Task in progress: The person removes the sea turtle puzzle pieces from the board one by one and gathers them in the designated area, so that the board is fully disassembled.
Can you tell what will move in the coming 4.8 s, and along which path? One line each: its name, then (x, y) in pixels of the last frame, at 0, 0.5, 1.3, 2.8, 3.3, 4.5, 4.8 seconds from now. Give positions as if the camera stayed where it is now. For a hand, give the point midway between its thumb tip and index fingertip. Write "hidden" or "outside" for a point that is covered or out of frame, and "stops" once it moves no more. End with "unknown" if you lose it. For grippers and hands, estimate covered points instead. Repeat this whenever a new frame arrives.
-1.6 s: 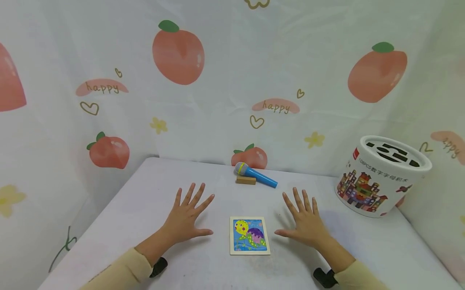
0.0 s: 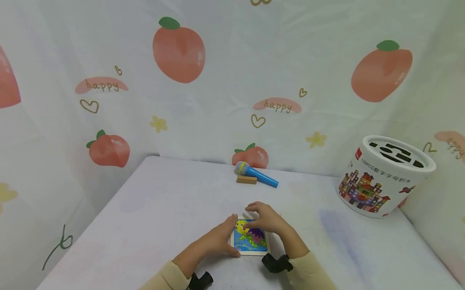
blue and yellow corner puzzle piece: (239, 225) (239, 224) (240, 224) (239, 225) (241, 224) (264, 223) (273, 224)
left hand: (237, 237) (238, 245) stops
right hand: (242, 220) (238, 224) (237, 225) (236, 224) (237, 222) (262, 220) (271, 221)

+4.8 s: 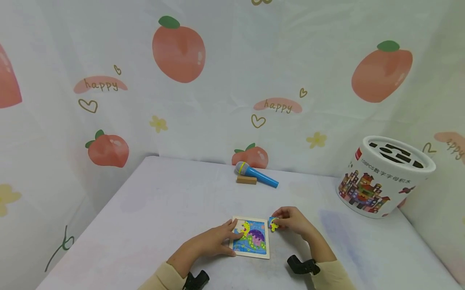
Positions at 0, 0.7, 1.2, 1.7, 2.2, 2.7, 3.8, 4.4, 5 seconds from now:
right hand: (271, 221) (277, 223) (278, 224) (278, 224) (268, 221) (245, 226) (246, 224) stops

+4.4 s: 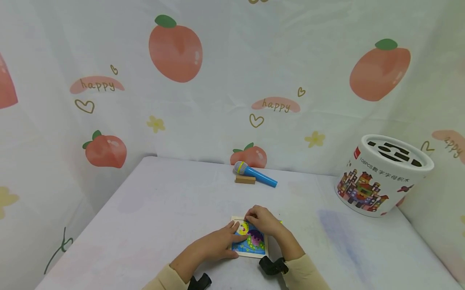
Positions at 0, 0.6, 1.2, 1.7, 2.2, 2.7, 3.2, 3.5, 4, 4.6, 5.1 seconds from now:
yellow and blue turtle-face puzzle piece: (248, 225) (248, 224) (247, 224) (253, 223) (273, 221) (287, 223) (294, 225) stops
right hand: (243, 221) (245, 222) (248, 223) (253, 221) (273, 219) (287, 220) (294, 224) (294, 225) (293, 225) (293, 225) (292, 229)

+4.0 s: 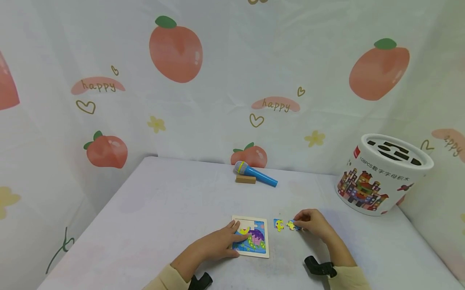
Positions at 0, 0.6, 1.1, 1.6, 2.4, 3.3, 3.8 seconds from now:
right hand: (293, 224) (293, 225) (292, 228) (293, 228) (265, 217) (255, 226) (255, 224)

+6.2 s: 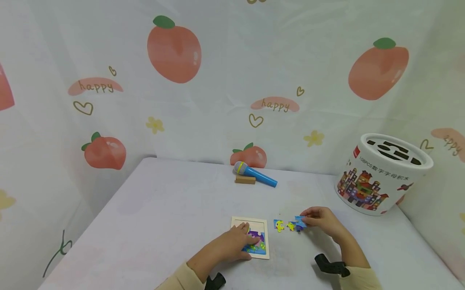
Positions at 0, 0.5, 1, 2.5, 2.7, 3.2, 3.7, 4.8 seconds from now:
blue corner puzzle piece with purple tab: (300, 222) (307, 225) stops
right hand: (300, 220) (308, 223) (309, 225) (308, 232) (308, 231) (298, 225) (269, 229) (238, 236)

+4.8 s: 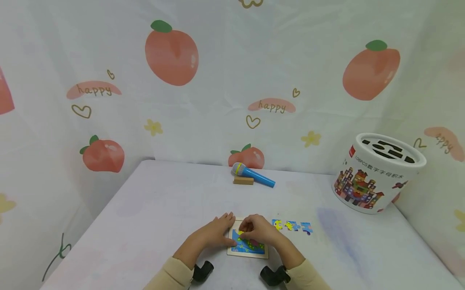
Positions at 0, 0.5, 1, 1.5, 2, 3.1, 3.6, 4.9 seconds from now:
blue edge puzzle piece with yellow patch: (237, 236) (237, 235) (238, 235) (238, 234) (244, 231) (276, 236) stops
right hand: (237, 236) (238, 234) (238, 234) (238, 233) (245, 229) (277, 234) (280, 235) (280, 242)

